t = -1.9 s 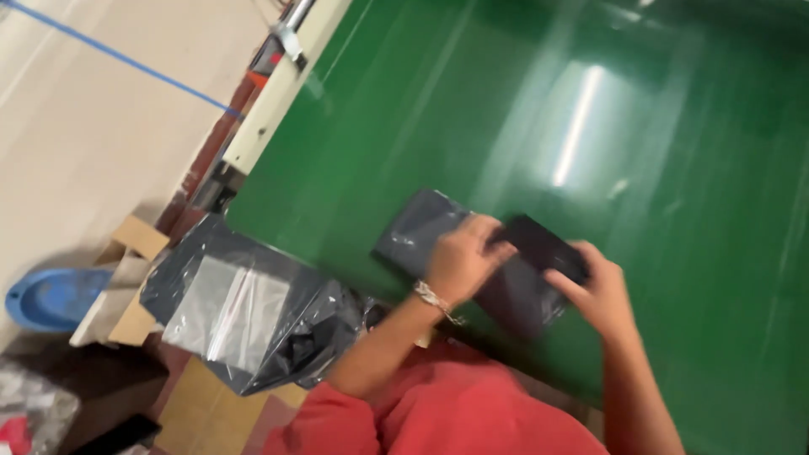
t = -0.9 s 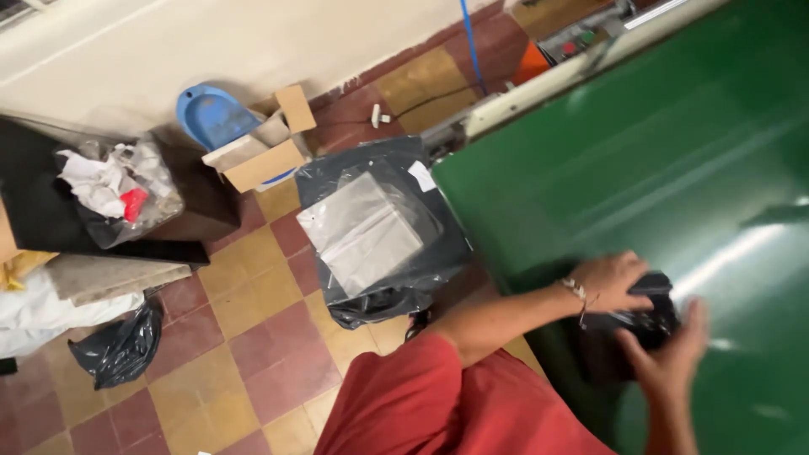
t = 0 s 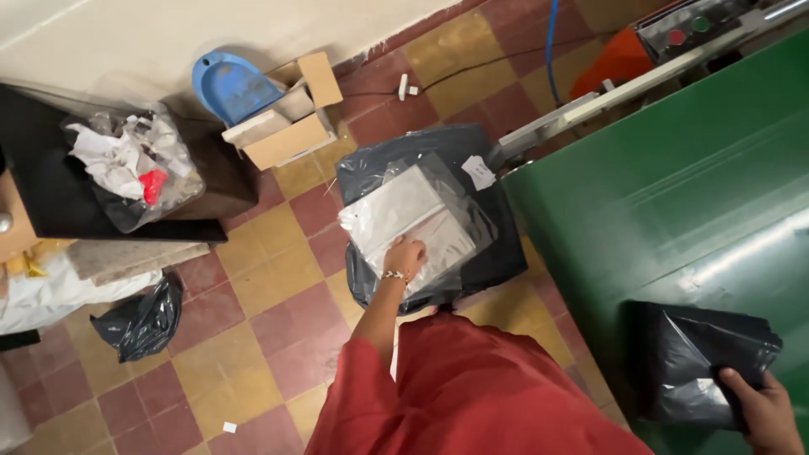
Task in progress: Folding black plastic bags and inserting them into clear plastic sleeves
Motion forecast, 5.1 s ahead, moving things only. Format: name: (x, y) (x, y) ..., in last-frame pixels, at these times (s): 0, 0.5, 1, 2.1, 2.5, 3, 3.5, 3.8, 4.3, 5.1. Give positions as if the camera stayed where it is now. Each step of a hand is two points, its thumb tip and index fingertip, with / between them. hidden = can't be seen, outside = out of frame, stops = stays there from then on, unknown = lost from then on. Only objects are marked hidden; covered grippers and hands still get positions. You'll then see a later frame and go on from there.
folded black plastic bag bundle: (705, 364) (676, 360) outside (717, 421) (716, 425) (730, 413) (710, 403) (710, 398) (709, 410) (792, 396)
clear plastic sleeve: (404, 227) (393, 196) (779, 287) (767, 315) (779, 347) (788, 374) (747, 359) (741, 357) (741, 370) outside
left hand: (426, 257)/(421, 257) (393, 195)/(395, 203) (767, 370)/(758, 357) (768, 397)/(760, 383) (788, 409)/(789, 407) outside (705, 361)/(665, 352) (675, 355)/(665, 352) (674, 367)/(663, 366) (732, 383)/(725, 398)
right hand: (722, 367)/(725, 360) (714, 368)/(715, 359) outside (747, 445)/(768, 433) (736, 439)/(758, 428) (735, 428)/(756, 418) (800, 388)/(770, 383) (808, 404)/(773, 396) (773, 418)/(759, 419) outside

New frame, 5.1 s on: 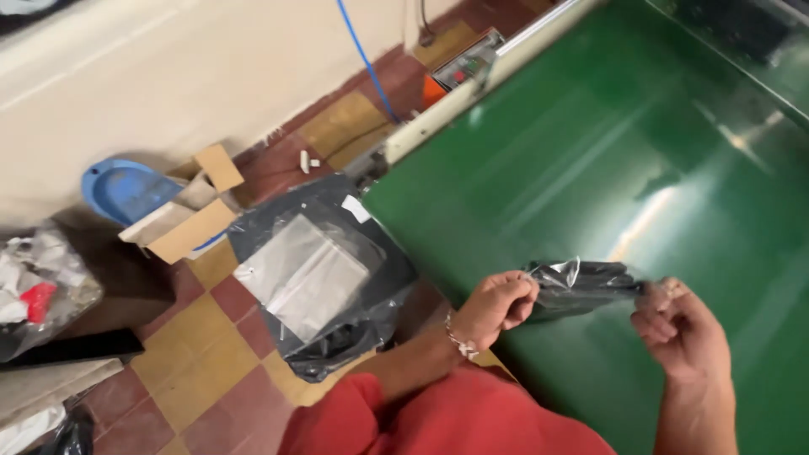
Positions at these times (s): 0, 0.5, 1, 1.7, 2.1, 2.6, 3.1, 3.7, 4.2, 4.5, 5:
folded black plastic bag bundle: (579, 284) (541, 263) (553, 266) (558, 277) (552, 284) (553, 242) (539, 254) (542, 252) (546, 246) (554, 270) (532, 273)
clear plastic sleeve: (585, 288) (542, 275) (554, 274) (559, 282) (556, 289) (563, 249) (552, 262) (554, 261) (557, 251) (563, 270) (538, 278)
small white paper label: hidden hidden hidden hidden hidden (423, 222) (596, 351) (577, 326) (541, 243) (548, 256) (526, 264)
left hand: (531, 286)/(529, 299) (417, 285)/(422, 291) (363, 185)/(341, 189) (363, 188)/(340, 187) (351, 195)/(351, 197) (406, 210)/(402, 216) (564, 349)/(563, 320) (573, 324)/(563, 318) (606, 326)/(595, 325) (594, 254)/(594, 246) (601, 309)/(597, 302)
right hand: (666, 300)/(671, 300) (609, 294)/(601, 301) (617, 306)/(606, 309) (616, 310)/(614, 316) (623, 316)/(622, 323) (511, 298)/(525, 276) (599, 367)/(599, 364) (584, 340)/(584, 331) (548, 266)/(551, 253) (599, 307)/(574, 288) (532, 339)/(533, 344)

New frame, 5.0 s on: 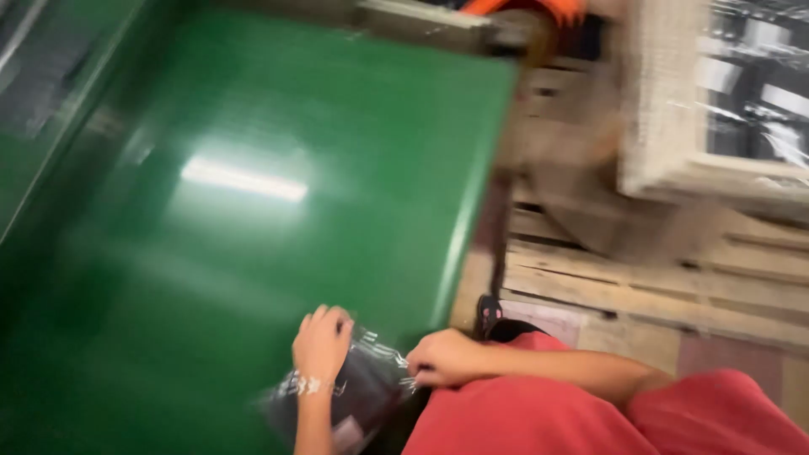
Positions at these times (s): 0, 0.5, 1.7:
folded black plastic bag bundle: (348, 392) (405, 342) (703, 20)
clear plastic sleeve: (350, 385) (393, 330) (709, 11)
small white paper label: (348, 434) hidden (683, 36)
left hand: (350, 321)/(344, 324) (398, 308)/(402, 315) (652, 249)/(642, 243)
right hand: (415, 380)/(419, 375) (456, 374)/(421, 317) (747, 2)/(754, 5)

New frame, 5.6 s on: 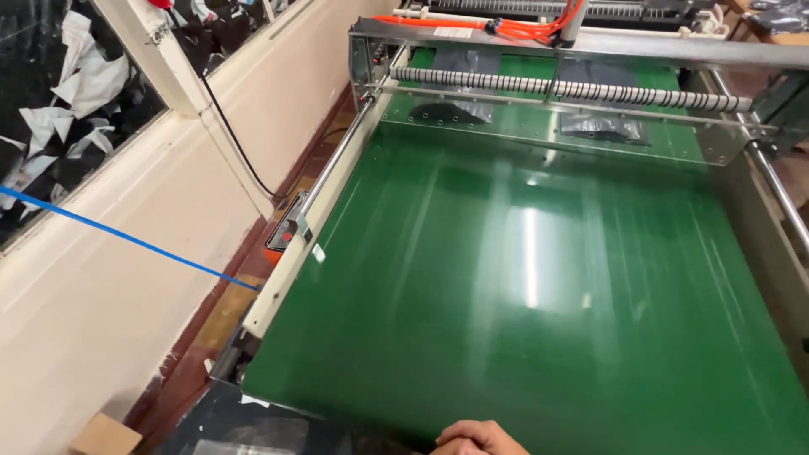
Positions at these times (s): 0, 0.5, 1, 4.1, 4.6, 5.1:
right hand: (455, 439)/(440, 438) (466, 432)/(447, 445) (448, 410)/(439, 399) (552, 418)/(569, 410) stops

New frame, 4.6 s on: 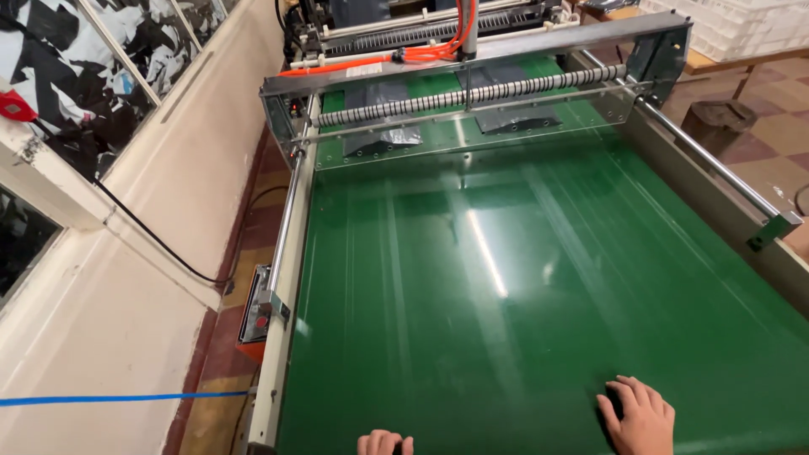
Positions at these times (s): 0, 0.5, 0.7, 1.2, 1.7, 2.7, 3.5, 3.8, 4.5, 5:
stack of black plastic bags: (508, 100) (508, 100) (508, 100) (508, 100) (508, 100) (508, 100) (508, 100) (508, 100) (508, 100) (626, 287)
left hand: (408, 437)/(401, 447) (409, 437)/(400, 445) (408, 436)/(402, 446) (409, 432)/(401, 441) (485, 446)/(469, 429) (566, 420)/(568, 416) (594, 429)/(595, 424) (611, 427)/(608, 418) (652, 437)/(638, 401) outside/(649, 403)
right hand: (601, 397)/(610, 383) (600, 398)/(609, 384) (600, 397)/(610, 384) (600, 399)/(611, 383) (599, 411)/(608, 383) (667, 399)/(658, 388) (707, 385)/(702, 369) (712, 375)/(710, 359) (725, 328)/(747, 317) (724, 367)/(759, 379)

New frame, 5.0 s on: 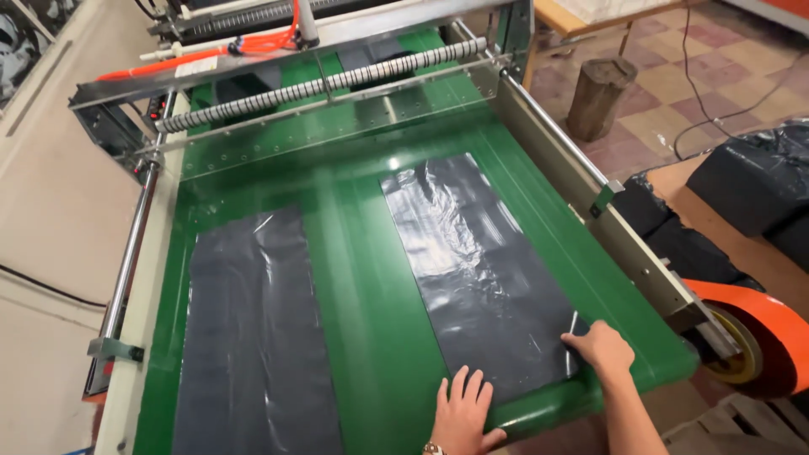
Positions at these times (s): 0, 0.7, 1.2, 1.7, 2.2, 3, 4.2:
stack of black plastic bags: (478, 272) (466, 285) (458, 323) (454, 309) (461, 306) (450, 333) (460, 342)
left hand: (502, 435)/(488, 385) (440, 405)/(434, 401) (383, 297)/(384, 304) (393, 305)/(386, 308) (454, 315)/(441, 304) (361, 300)/(406, 304) (433, 384)/(405, 342)
right hand: (562, 335)/(592, 340) (590, 367)/(559, 331) (511, 284)/(513, 278) (483, 263)/(491, 261) (476, 254)/(480, 230) (507, 334)/(504, 325) (477, 377)/(467, 342)

